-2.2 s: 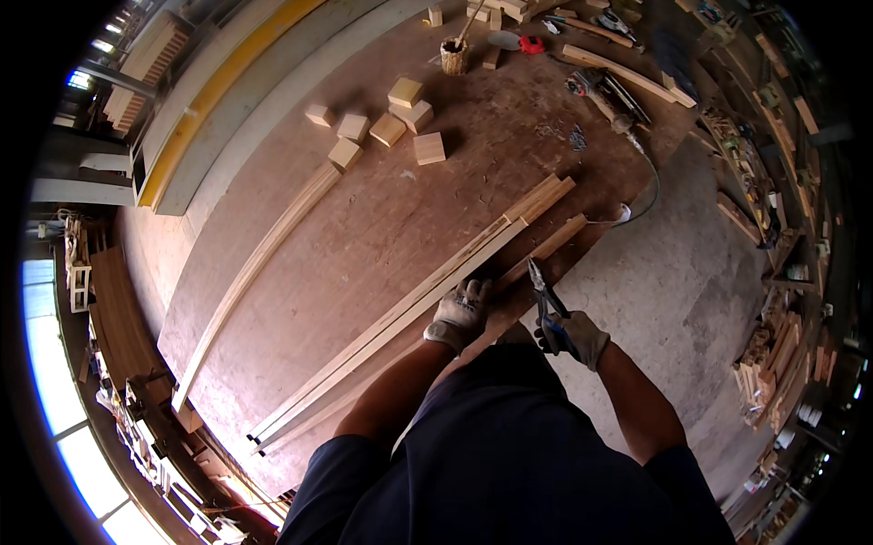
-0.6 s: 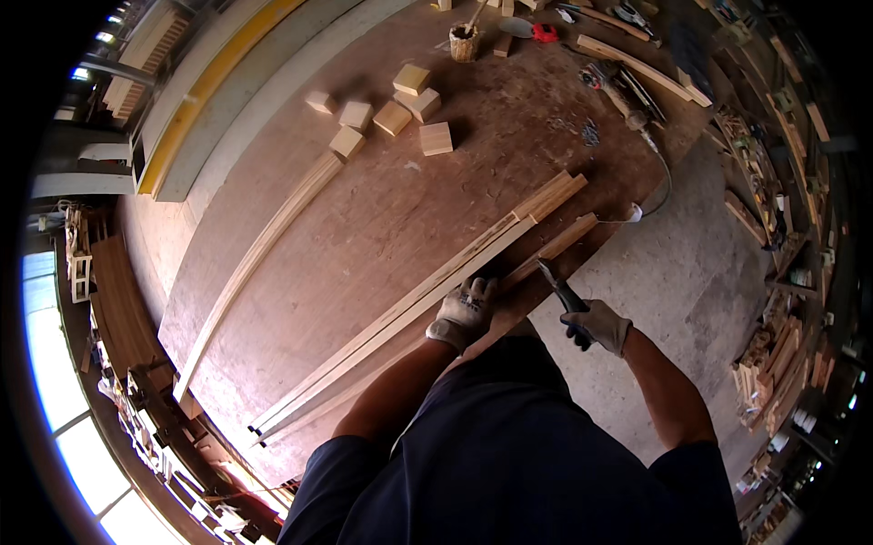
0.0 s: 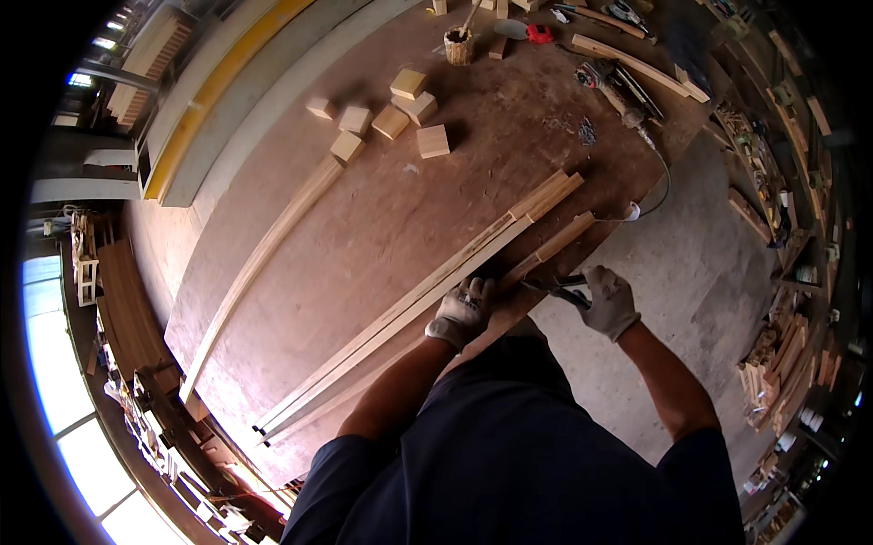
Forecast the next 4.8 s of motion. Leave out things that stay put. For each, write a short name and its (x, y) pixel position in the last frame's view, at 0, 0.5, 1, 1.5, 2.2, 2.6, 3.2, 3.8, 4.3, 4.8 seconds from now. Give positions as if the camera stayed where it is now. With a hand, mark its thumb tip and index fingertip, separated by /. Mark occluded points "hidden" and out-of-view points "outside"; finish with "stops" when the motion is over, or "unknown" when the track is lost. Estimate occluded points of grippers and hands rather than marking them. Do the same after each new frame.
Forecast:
blue-handled pliers: (562, 289) (578, 294) (557, 307) (551, 298) (556, 299) (556, 297) (543, 317) (605, 239) (608, 228) (632, 289)
long wooden strip with white tape: (420, 346) (398, 348) (390, 359) (390, 357) (393, 359) (394, 360) (394, 362) (395, 355) (378, 363) (400, 360)
left hand: (485, 300)/(489, 282) (452, 333)/(449, 317) (451, 335)/(445, 317) (452, 330)/(449, 314) (449, 330)/(450, 313) (450, 329)/(451, 311) (447, 329)/(447, 316) (451, 327)/(445, 312) (393, 373)/(375, 358) (411, 374)/(399, 368)
right hand: (580, 295)/(586, 274) (568, 312)/(571, 320) (556, 329)/(562, 335) (554, 316)/(564, 315) (555, 314)/(567, 316) (558, 317)/(572, 315) (548, 317)/(536, 328) (595, 239)/(605, 251) (612, 240)/(619, 243) (620, 297)/(621, 299)

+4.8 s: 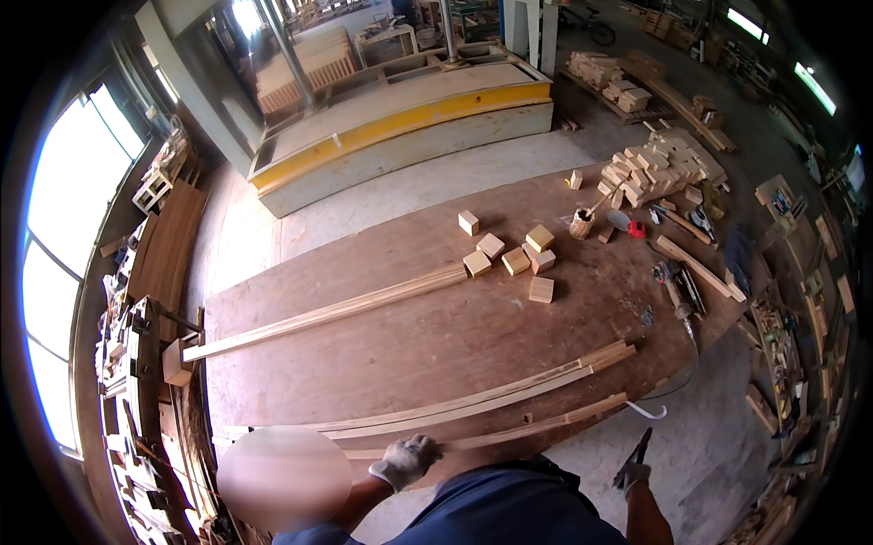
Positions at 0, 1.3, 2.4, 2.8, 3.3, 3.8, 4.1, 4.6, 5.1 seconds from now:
blue-handled pliers: (637, 456) (596, 488) (592, 482) (593, 482) (591, 475) (578, 436) (576, 446) (580, 452) (590, 430)
long wooden strip with white tape: (420, 448) (402, 371) (403, 365) stops
left hand: (440, 457)/(430, 449) (421, 376)/(413, 365) (475, 414)/(471, 394) (448, 419)/(448, 400) (459, 416)/(454, 393) (489, 415)/(486, 389) (491, 416)/(486, 390) (444, 375)/(430, 348) (456, 379)/(437, 347)
right hand: (625, 462)/(625, 463) (586, 498)/(585, 505) (578, 494)/(580, 499) (579, 496)/(580, 501) (585, 483)/(579, 489) (573, 451)/(564, 456) (569, 459)/(561, 467) (573, 465)/(569, 473) (568, 425)/(575, 435)

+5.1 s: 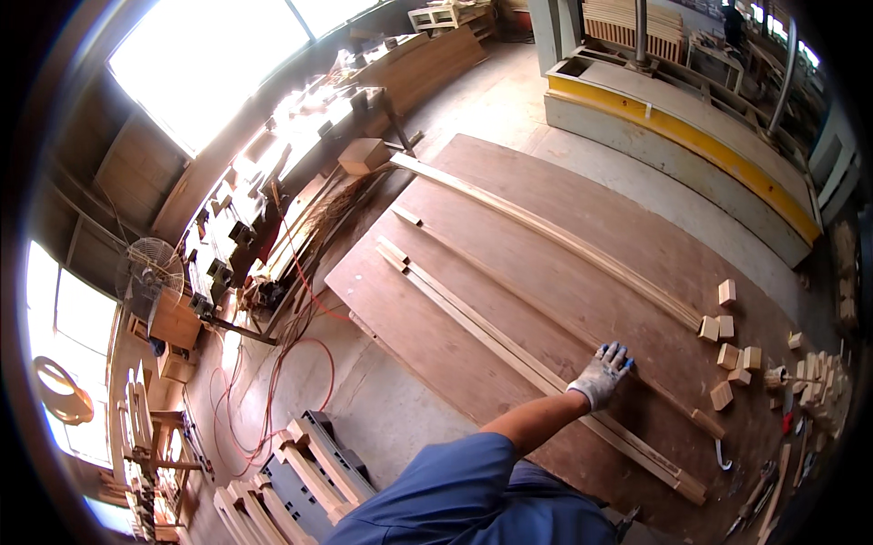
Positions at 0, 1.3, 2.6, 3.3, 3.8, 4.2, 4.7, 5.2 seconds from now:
blue-handled pliers: (626, 522) (609, 525) (599, 518) (602, 512) (599, 516) stops
long wooden strip with white tape: (580, 337) (582, 351) (612, 394) (616, 397) (618, 405) (602, 397) (609, 398) (646, 409)
left hand: (615, 394)/(630, 357) (613, 375)/(614, 372) (616, 406)/(623, 400) (613, 404)/(614, 401) (615, 410)/(616, 408) (610, 414)/(614, 403) (609, 422)/(619, 398) (649, 425)/(659, 402)
right hand: (622, 503)/(616, 514) (593, 531)/(588, 535) (585, 525)/(580, 529) (588, 521)/(582, 523) (584, 521)/(576, 524) (586, 526)/(579, 529) stops

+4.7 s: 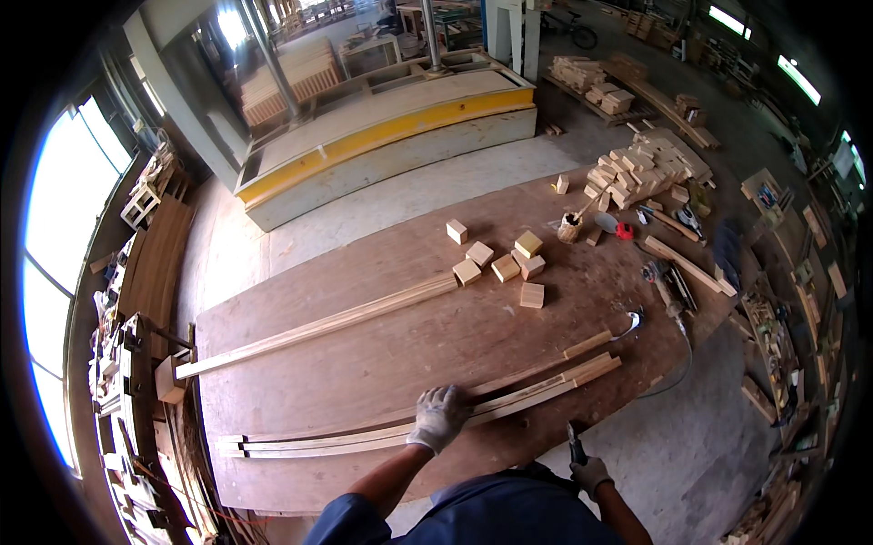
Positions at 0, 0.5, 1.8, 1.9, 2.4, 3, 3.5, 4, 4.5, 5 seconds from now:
long wooden strip with white tape: (430, 409) (429, 407) (429, 407) (429, 407) (429, 407) (429, 407) (429, 407) (429, 407) (429, 407) (467, 394)
left hand: (470, 409)/(457, 389) (487, 388)/(476, 366) outside outside (526, 387)/(528, 371) (474, 416)/(454, 388) (476, 415)/(454, 388) (473, 415)/(455, 388) (474, 415)/(452, 389) (473, 422)/(454, 389)

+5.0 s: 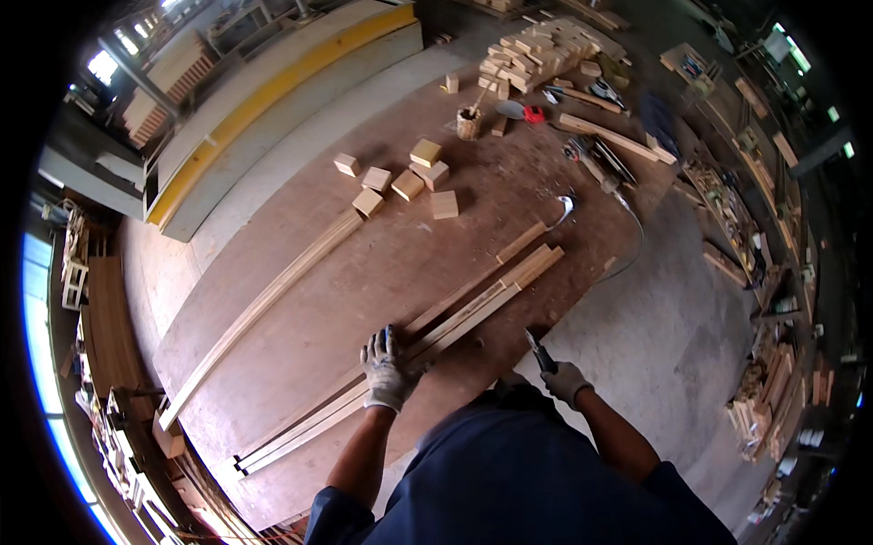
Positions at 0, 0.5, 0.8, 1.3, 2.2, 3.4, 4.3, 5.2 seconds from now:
blue-handled pliers: (542, 356) (539, 361) (538, 361) (538, 360) (585, 271) (574, 269) (575, 254) (589, 352)
pair of long wooden strips: (412, 358) (412, 358) (412, 358) (412, 358) (412, 358) (412, 358) (412, 358) (395, 364)
left hand: (428, 359)/(396, 331) (403, 343)/(399, 336) (395, 345)/(395, 341) (396, 351)/(398, 349) (418, 368)/(397, 335) (414, 374)/(395, 335) (412, 374)/(394, 339) (383, 394)/(366, 358)
right hand: (541, 374)/(545, 378) (540, 377)/(545, 380) (540, 376)/(543, 380) (539, 377)/(543, 378) (586, 288)/(589, 287) (580, 285)/(585, 283) (587, 270)/(589, 268) (588, 364)/(591, 360)

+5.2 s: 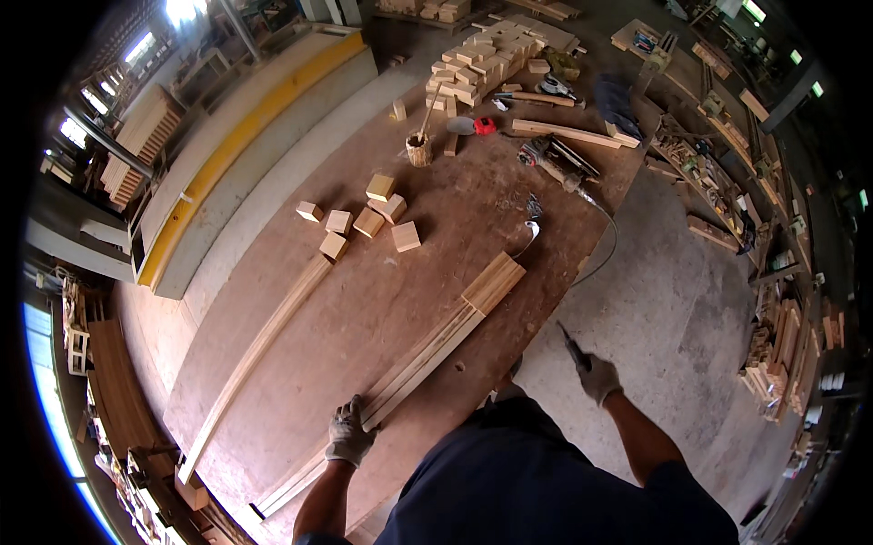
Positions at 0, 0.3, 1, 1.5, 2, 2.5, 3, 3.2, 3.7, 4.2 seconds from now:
blue-handled pliers: (577, 353) (564, 396) (577, 396) (578, 396) (579, 395) (564, 402) (566, 392) (564, 388) (541, 378) (514, 372)
long wooden strip with white tape: (383, 383) (408, 361) (413, 346) stops
pair of long wooden strips: (391, 394) (415, 373) (421, 357) stops
long wooden strip: (247, 362) (247, 362) (247, 362) (251, 373) (300, 385) (341, 413) (416, 435) (418, 430) (426, 412) (418, 423)
left hand: (379, 426)/(357, 395) (409, 399)/(391, 370) (372, 326)/(344, 310) (301, 331)/(278, 319) (362, 350)/(345, 336) (409, 389)/(404, 370) (491, 374)/(475, 368) (490, 366)/(475, 360) (477, 369)/(469, 357) (471, 380)/(471, 361)
right hand: (578, 365)/(581, 360) (569, 412)/(574, 409) (576, 408)/(591, 421) (592, 414)/(601, 420) (581, 412)/(588, 418) (560, 415)/(564, 418) (566, 402)/(564, 408) (562, 402)/(562, 407) (542, 394)/(544, 403) (519, 392)/(516, 395)

